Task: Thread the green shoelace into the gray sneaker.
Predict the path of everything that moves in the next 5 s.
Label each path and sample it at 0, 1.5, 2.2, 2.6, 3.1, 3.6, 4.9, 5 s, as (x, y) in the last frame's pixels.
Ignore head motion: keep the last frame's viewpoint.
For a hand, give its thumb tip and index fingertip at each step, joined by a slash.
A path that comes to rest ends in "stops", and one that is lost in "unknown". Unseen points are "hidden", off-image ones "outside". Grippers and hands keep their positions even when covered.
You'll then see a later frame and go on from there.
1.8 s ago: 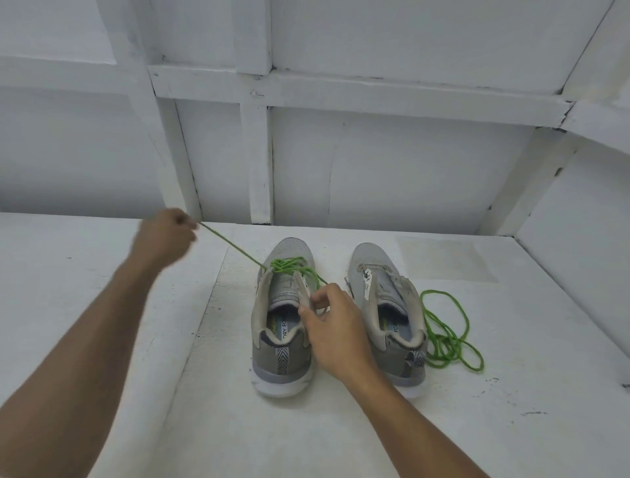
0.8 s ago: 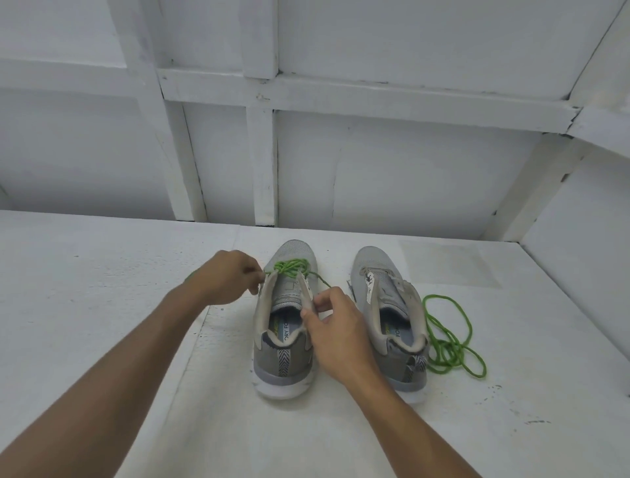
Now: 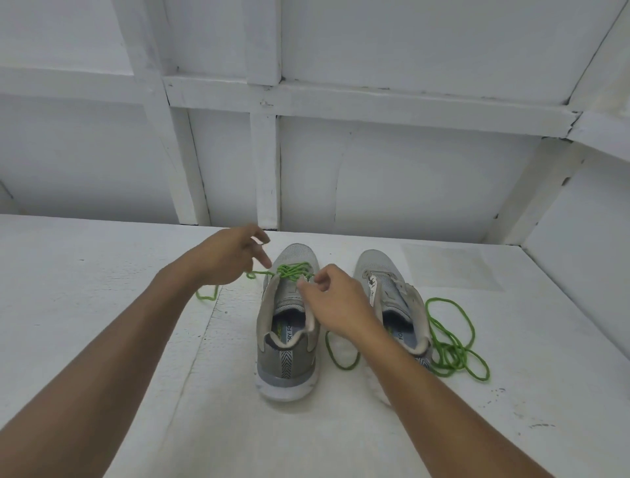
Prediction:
green shoelace: (290, 271) (229, 267) (233, 266) (231, 266) (312, 271) (303, 271) (344, 291) (344, 292)
left hand: (246, 250)/(266, 244) (303, 273)/(310, 273) (309, 277)/(314, 280) (304, 278)/(304, 266) (271, 278)/(273, 279) (270, 279)/(274, 279) (320, 271)/(327, 260) (322, 269)/(328, 252)
right hand: (300, 276)/(312, 281) (327, 290)/(317, 292) (323, 285)/(314, 287) (321, 281)/(310, 280) (415, 181)/(420, 167) (327, 271)/(329, 274) (383, 215)/(388, 217) (373, 231)/(377, 232)

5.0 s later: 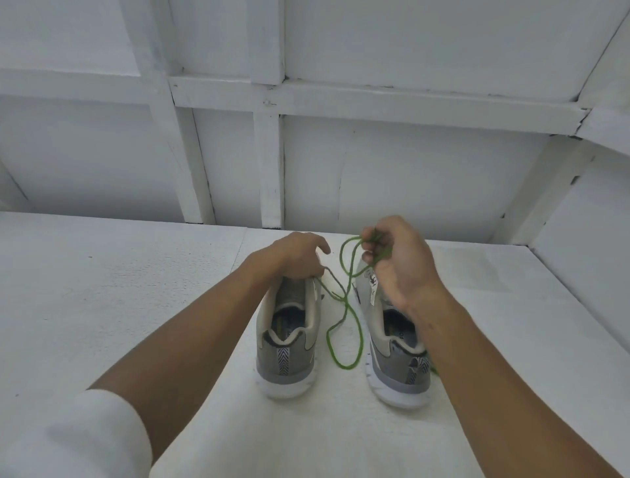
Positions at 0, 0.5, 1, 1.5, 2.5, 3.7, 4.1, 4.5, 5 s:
green shoelace: (345, 291) (313, 266) (333, 307) (349, 304) (292, 271) (288, 276) (283, 279) (285, 272) (291, 271)
left hand: (323, 268)/(330, 251) (344, 194)/(348, 175) (368, 250)/(375, 241) (324, 271)/(328, 266) (260, 278)/(275, 274) (255, 285)/(269, 295) (261, 278)/(274, 294) (247, 264)/(254, 268) (201, 226)/(206, 212)
right hand: (374, 230)/(377, 230) (339, 239)/(350, 225) (372, 237)/(356, 234) (382, 198)/(376, 197) (278, 268)/(275, 270) (284, 274)/(276, 276) (276, 272)/(272, 276) (289, 281)/(288, 262) (308, 301)/(328, 300)

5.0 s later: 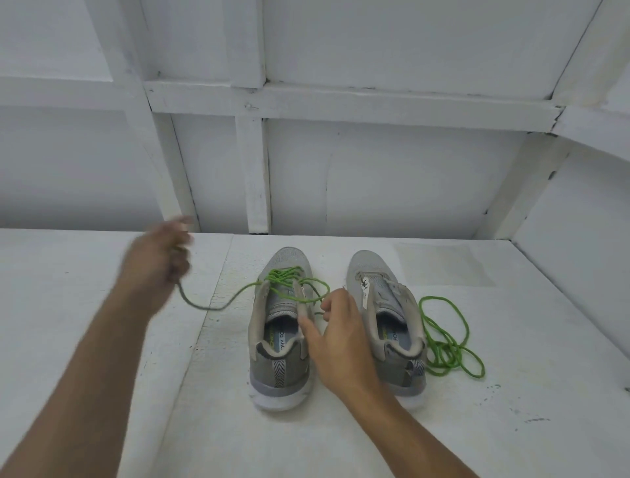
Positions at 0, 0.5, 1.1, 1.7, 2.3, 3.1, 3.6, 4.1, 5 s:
green shoelace: (281, 278) (281, 277) (280, 277) (290, 279) (297, 284) (302, 287) (326, 374) (286, 279) (305, 280)
left hand: (185, 236)/(190, 222) (167, 232)/(175, 235) (218, 261)/(245, 248) (284, 261)/(292, 263) (296, 273)/(302, 265) (295, 276)/(304, 269) (303, 281)/(310, 275) (280, 297)/(264, 288) (265, 306)/(253, 317)
right hand: (300, 309)/(320, 307) (304, 313)/(320, 316) (295, 279)/(303, 292) (314, 286)/(307, 308) (316, 294)/(307, 300) (315, 293)/(303, 299) (314, 288)/(303, 294) (324, 282)/(314, 284) (339, 245)/(333, 256)

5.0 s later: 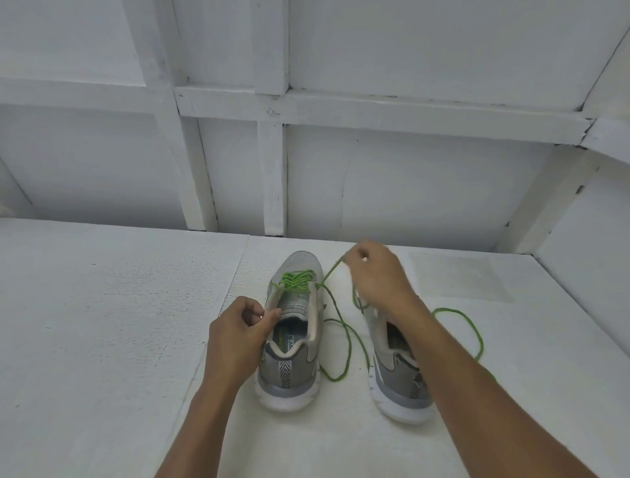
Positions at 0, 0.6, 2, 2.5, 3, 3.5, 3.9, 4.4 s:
green shoelace: (317, 284) (331, 293) (353, 317) (332, 321) (278, 285) (276, 286) (334, 371) (288, 281)
left hand: (277, 308)/(264, 317) (319, 273)/(329, 269) (343, 333)/(346, 318) (269, 285)/(274, 290) (259, 290)/(275, 289) (262, 289)/(280, 289) (266, 283)/(274, 294) (151, 238)/(149, 238)
right hand: (352, 251)/(346, 262) (358, 252)/(346, 263) (392, 180)/(390, 172) (285, 277)/(283, 286) (278, 286)/(277, 294) (277, 286)/(278, 299) (274, 278)/(279, 293) (302, 298)/(319, 272)

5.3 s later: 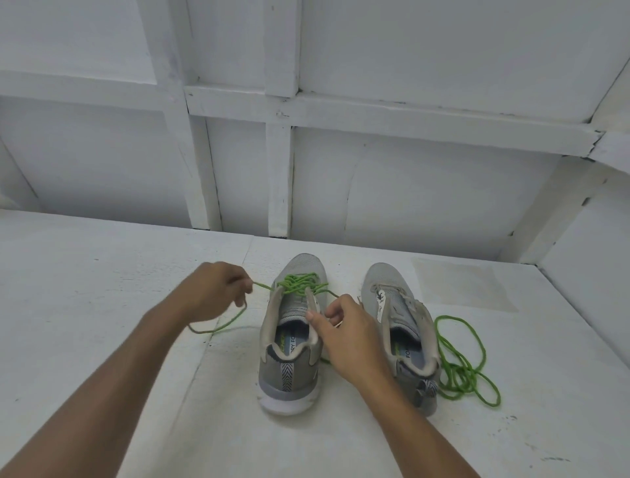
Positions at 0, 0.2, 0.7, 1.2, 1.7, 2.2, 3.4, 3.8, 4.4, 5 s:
green shoelace: (293, 284) (294, 284) (294, 284) (298, 282) (307, 283) (309, 286) (322, 294) (331, 293) (352, 292) (334, 290)
left hand: (250, 278)/(252, 293) (229, 260)/(232, 275) (220, 238)/(223, 247) (282, 269)/(289, 276) (305, 292)/(313, 288) (309, 294)/(317, 290) (291, 304)/(287, 270) (292, 303)/(295, 268) (332, 282)/(339, 278) (330, 248)/(341, 228)
right hand: (311, 307)/(328, 314) (311, 308)/(327, 317) (312, 307)/(325, 317) (315, 299)/(319, 309) (325, 306)/(326, 325) (328, 307)/(329, 321) (401, 241)/(396, 235) (478, 200)/(486, 194) (562, 179)/(572, 174) (423, 211)/(424, 211)

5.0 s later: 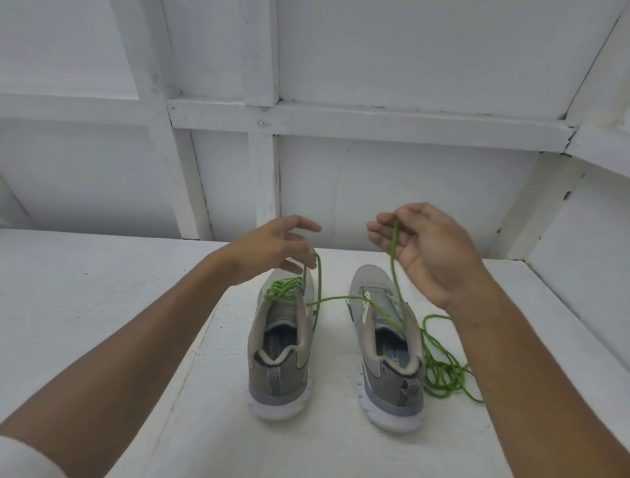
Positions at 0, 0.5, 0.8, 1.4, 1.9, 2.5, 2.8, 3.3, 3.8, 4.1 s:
green shoelace: (315, 294) (310, 301) (311, 302) (313, 305) (315, 305) (341, 310) (327, 294) (290, 292) (278, 292) (273, 292)
left hand: (311, 252)/(322, 232) (309, 253)/(316, 234) (309, 255)/(318, 237) (277, 303)/(271, 278) (292, 275)/(288, 264) (329, 309)/(332, 301) (326, 303)/(337, 308) (274, 276)/(264, 276) (268, 301)/(256, 306) (261, 299)/(262, 310)
right hand: (398, 212)/(397, 212) (331, 293)/(328, 291) (326, 279)/(325, 295) (325, 268)/(322, 288) (335, 234)/(328, 238) (335, 234)/(331, 234) (339, 229)/(333, 231) (301, 268)/(306, 236) (285, 279)/(281, 284) (272, 293)/(271, 297)

